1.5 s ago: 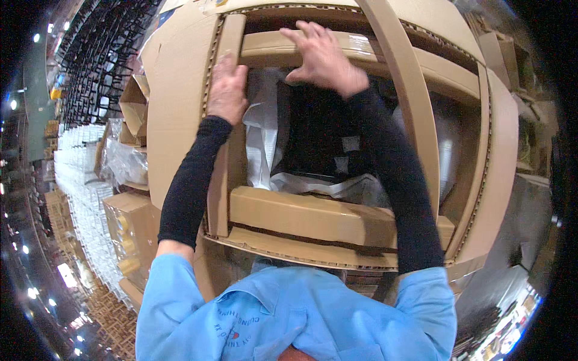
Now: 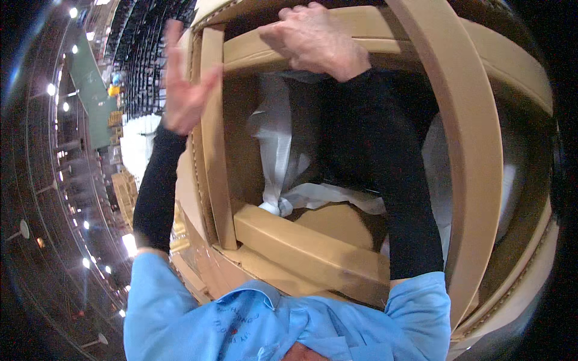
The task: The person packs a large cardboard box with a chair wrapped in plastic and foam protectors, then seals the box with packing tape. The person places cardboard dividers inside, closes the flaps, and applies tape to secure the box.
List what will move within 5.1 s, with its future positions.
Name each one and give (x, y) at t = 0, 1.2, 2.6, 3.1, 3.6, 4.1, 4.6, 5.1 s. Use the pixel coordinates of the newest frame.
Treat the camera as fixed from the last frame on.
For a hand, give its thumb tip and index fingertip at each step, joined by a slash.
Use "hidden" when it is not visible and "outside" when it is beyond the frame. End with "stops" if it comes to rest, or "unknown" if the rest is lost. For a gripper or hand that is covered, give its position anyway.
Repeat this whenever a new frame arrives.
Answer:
long narrow cardboard strip: (470, 135) (470, 135) (470, 135) (500, 69) (433, 2) outside (359, 96) (359, 96)
long narrow cardboard strip: (284, 280) (284, 280) (284, 280) (284, 280) (284, 280) (284, 280) (325, 285) (298, 266)
short narrow cardboard strip: (213, 140) (195, 158) (126, 278) (152, 214) (105, 275) (105, 275) (190, 232) (220, 214)
wide taped cardboard spacer: (370, 38) (370, 19) outside (395, 4) stops
left hand: (213, 68)/(195, 39) (217, 75)/(191, 43) (247, 159)/(217, 131) (268, 160)/(250, 147) (240, 188)/(212, 170) (212, 214)/(186, 205) (254, 178)/(251, 171) (274, 173)/(274, 165)
right hand: (287, 47)/(273, 37) (291, 35)/(273, 25) outside unknown

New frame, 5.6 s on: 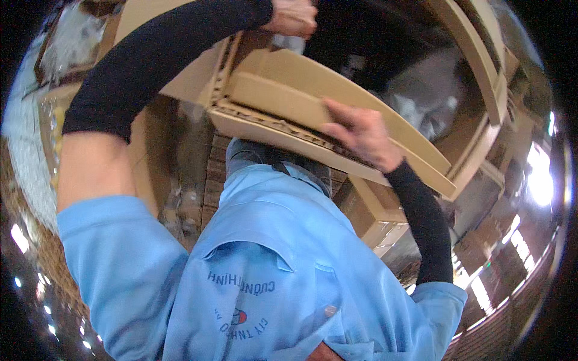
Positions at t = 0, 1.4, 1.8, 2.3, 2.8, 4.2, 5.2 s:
long narrow cardboard strip: (470, 45) (472, 37) outside outside outside outside outside
long narrow cardboard strip: (334, 122) (358, 133) (351, 147) stops
short narrow cardboard strip: (253, 43) outside outside outside stops
left hand: (296, 33)/(291, 27) (371, 97)/(365, 79) outside outside outside unknown
right hand: (323, 131)/(320, 104) (455, 57)/(471, 40) (465, 13)/outside (463, 2)/outside (483, 98)/(495, 90) (472, 101)/(482, 92) outside

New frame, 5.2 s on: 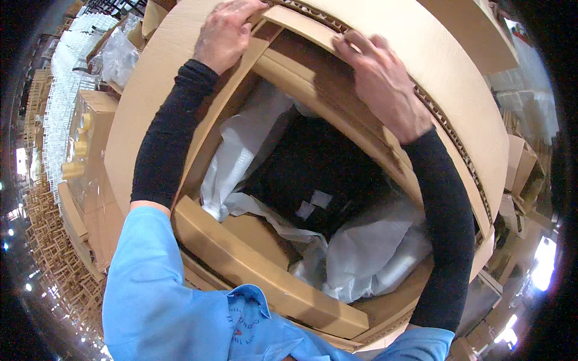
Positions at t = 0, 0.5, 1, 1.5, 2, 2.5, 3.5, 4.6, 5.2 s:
large cardboard box: (312, 176) (312, 176) (312, 176) (312, 176) (312, 176) (322, 186) (299, 171) (227, 98) (227, 98)
long narrow cardboard strip: (406, 113) (420, 120) (424, 124) (394, 116) (394, 116) (394, 116) (394, 116) hidden hidden
left hand: (248, 22)/(265, 3) (273, 25)/(289, 7) (265, 46)/(265, 41) (318, 47)/(316, 42) (195, 60)/(197, 49) (227, 179)/(238, 169) (193, 112)/(196, 98) (209, 13)/(197, 13) (217, 0)/(213, 9)
right hand: (361, 65)/(341, 43) (333, 57)/(332, 48) (437, 126)/(446, 143) (450, 133)/(453, 148) (215, 196)/(248, 164) (187, 155)/(213, 114) (166, 169)/(192, 137) (212, 209)/(260, 207) (219, 39)/outside

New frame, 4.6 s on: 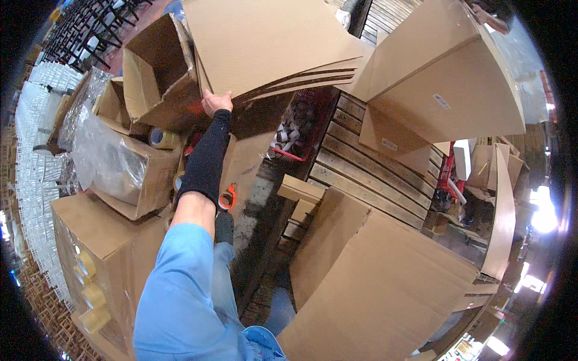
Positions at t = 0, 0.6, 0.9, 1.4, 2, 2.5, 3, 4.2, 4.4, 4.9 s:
flat cardboard sheet: (266, 41) (287, 45) (289, 48) (352, 142) (407, 132) (408, 164) (443, 324) (397, 318) (400, 322) (403, 312)
orange tape dispenser: (228, 198) (228, 198) (228, 198) (228, 198) (233, 192) (249, 203) (166, 248) hidden hidden outside
left hand: (227, 92)/(207, 89) (252, 80)/(236, 88) (270, 84)/(265, 84) (367, 262)/(378, 236) (239, 201)/(237, 189) (251, 218)/(249, 203) (191, 260)/(175, 240) outside outside outside
right hand: (373, 357)/(404, 341) (449, 313)/(491, 288) (437, 257)/(459, 223) (466, 207)/(441, 203) (489, 251)/(479, 236) (488, 246)/(484, 237) (478, 357)/(485, 348) (446, 351)/(450, 346) (437, 357)/(444, 353) outside

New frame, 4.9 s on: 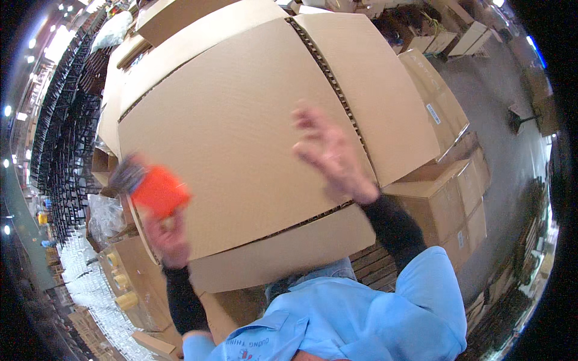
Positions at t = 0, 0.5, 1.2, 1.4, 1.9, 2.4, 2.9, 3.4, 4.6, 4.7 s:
large cardboard box: (271, 199) (271, 199) (271, 199) (271, 199) (271, 199) (271, 199) (271, 199) (271, 199) (321, 182) (319, 183)
flat cardboard sheet: (244, 144) (244, 144) (249, 145) (252, 138) (249, 142) (216, 168) (232, 140) (240, 155) stops
orange tape dispenser: (152, 187) (293, 101) (309, 98) (298, 101) (298, 101) (298, 101) (297, 96) (286, 98) (455, 186) (450, 192)
left hand: (174, 211)/(160, 202) (292, 152)/(290, 142) (223, 67)/(216, 61) (206, 68)/(202, 66) (208, 72)/(201, 69) (215, 81)/(206, 75) (213, 72)/(212, 72) (224, 93)/(214, 92) (332, 197)/(314, 173) (336, 195)/(319, 172)
right hand: (292, 148)/(300, 108) (298, 112)/(301, 95) (312, 70)/(324, 62) (290, 53)/(303, 50) (277, 17)/(285, 1) (289, 26)/(286, 22) (306, 87)/(322, 79) (294, 89)/(292, 83) (458, 177)/(455, 166) (454, 185)/(452, 174)

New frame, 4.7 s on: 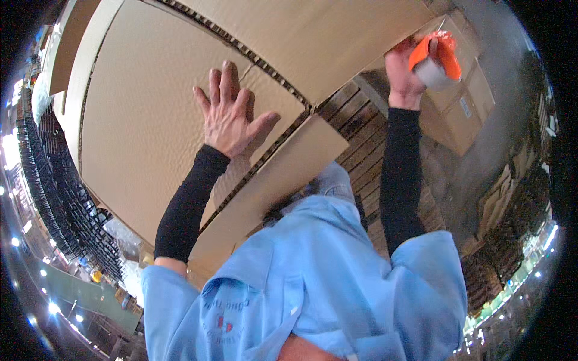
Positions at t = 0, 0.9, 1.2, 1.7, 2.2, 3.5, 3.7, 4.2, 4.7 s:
large cardboard box: (244, 108) (221, 90) (194, 106) (167, 138) (172, 136) (190, 148) (192, 153) (184, 134) (180, 141)
orange tape dispenser: (435, 59) (452, 5) outside (170, 41) (196, 84) (178, 55) (169, 57) (185, 80) (185, 80)
left hand: (275, 109)/(246, 93) (297, 106)/(275, 91) (287, 105)/(276, 95) (160, 52)/(159, 44) (125, 217)/(119, 224) (195, 252)/(184, 244) (194, 255)/(187, 250) (201, 261)/(197, 256) (144, 185)/(138, 175)
right hand: (438, 47)/(429, 33) (413, 19)/outside outside (163, 61)/(158, 36) (185, 72)/(181, 61) (175, 44)/(170, 47) (173, 51)/(173, 54) (194, 79)/(197, 76) (196, 78)/(199, 78)

